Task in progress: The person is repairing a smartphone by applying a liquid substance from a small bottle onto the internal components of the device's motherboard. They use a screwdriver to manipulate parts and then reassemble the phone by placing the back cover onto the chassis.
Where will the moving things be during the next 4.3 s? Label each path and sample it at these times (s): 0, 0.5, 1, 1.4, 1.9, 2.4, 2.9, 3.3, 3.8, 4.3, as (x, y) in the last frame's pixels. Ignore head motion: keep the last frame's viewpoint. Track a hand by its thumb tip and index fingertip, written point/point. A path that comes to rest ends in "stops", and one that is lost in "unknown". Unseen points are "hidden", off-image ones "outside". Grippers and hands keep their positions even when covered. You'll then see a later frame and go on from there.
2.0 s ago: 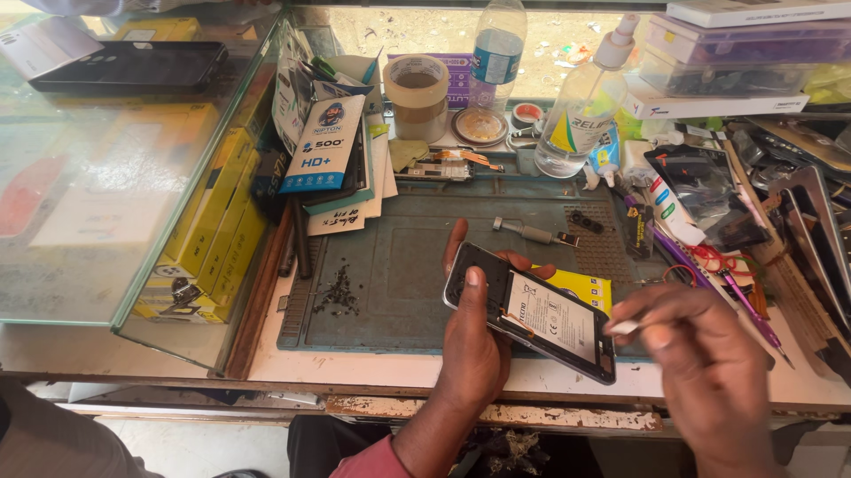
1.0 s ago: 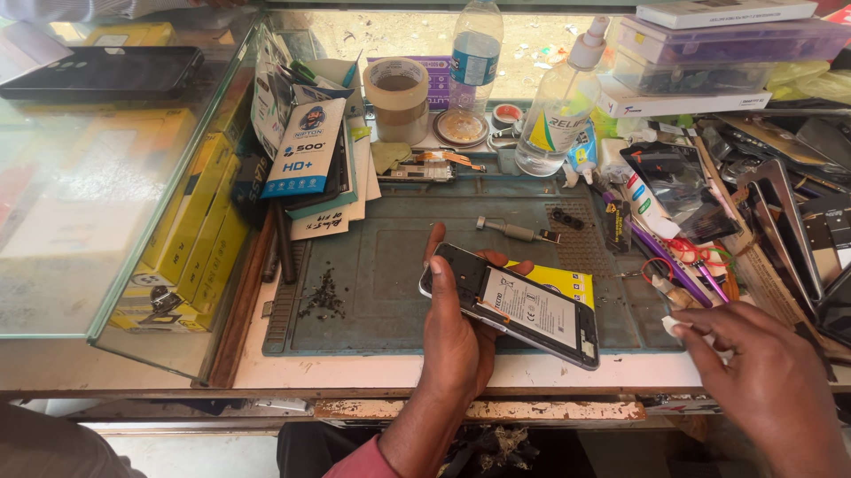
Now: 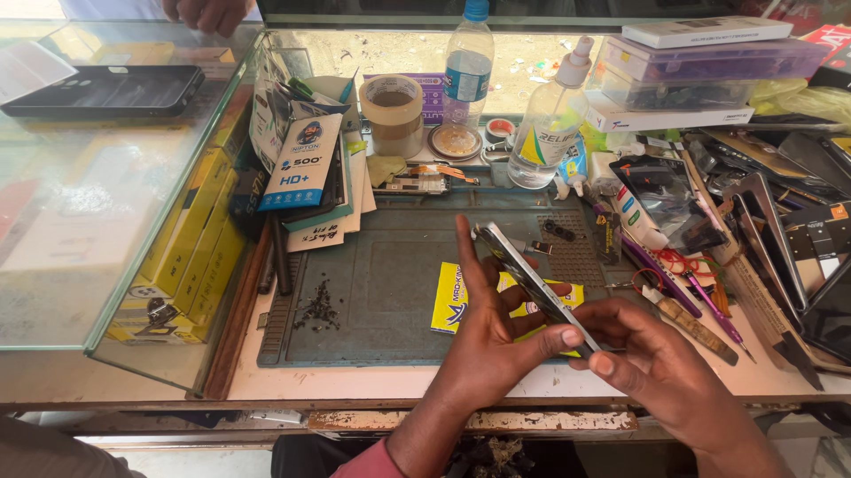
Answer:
left hand: (572, 337)/(455, 226) (576, 334)/(452, 230) (584, 342)/(461, 231) (584, 348)/(464, 234) (582, 349)/(467, 234) (583, 350)/(470, 234) (581, 349)/(463, 232) (577, 314)/(447, 217) (512, 300)/(443, 224) (495, 288)/(449, 216)
right hand: (595, 356)/(574, 320) (576, 331)/(569, 296) (586, 328)/(576, 318) (586, 335)/(588, 326) (589, 339)/(593, 327) (591, 332)/(595, 326) (587, 332)/(586, 321) (583, 341)/(577, 275) (584, 326)/(575, 265) (586, 318)/(574, 262)

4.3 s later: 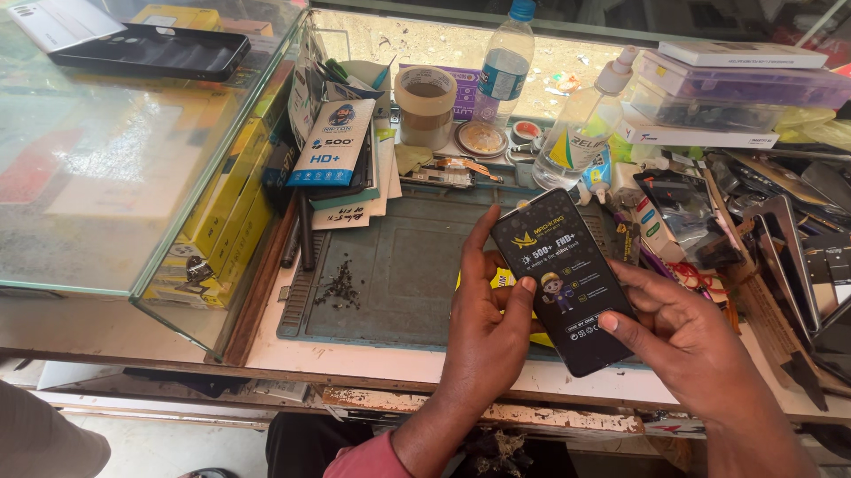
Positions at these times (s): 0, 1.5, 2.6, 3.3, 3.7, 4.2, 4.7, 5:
black smartphone with exposed battery: (568, 281) (583, 286) (525, 298) (528, 299) (527, 303) stops
gray precision screwdriver: (541, 240) (541, 240) (541, 240) (538, 232) (566, 203) (654, 211) (657, 239) (641, 245)
left hand: (527, 281)/(489, 206) (534, 277)/(506, 204) (473, 312)/(469, 263) (525, 341)/(554, 271) (513, 307)/(543, 256) (494, 254)/(497, 234) stops
right hand: (608, 320)/(599, 266) (612, 311)/(592, 276) (564, 345)/(562, 311) (555, 256)/(545, 231) (573, 234)/(566, 195) (634, 227)/(675, 166) (644, 271)/(655, 201) (626, 277)/(628, 210)

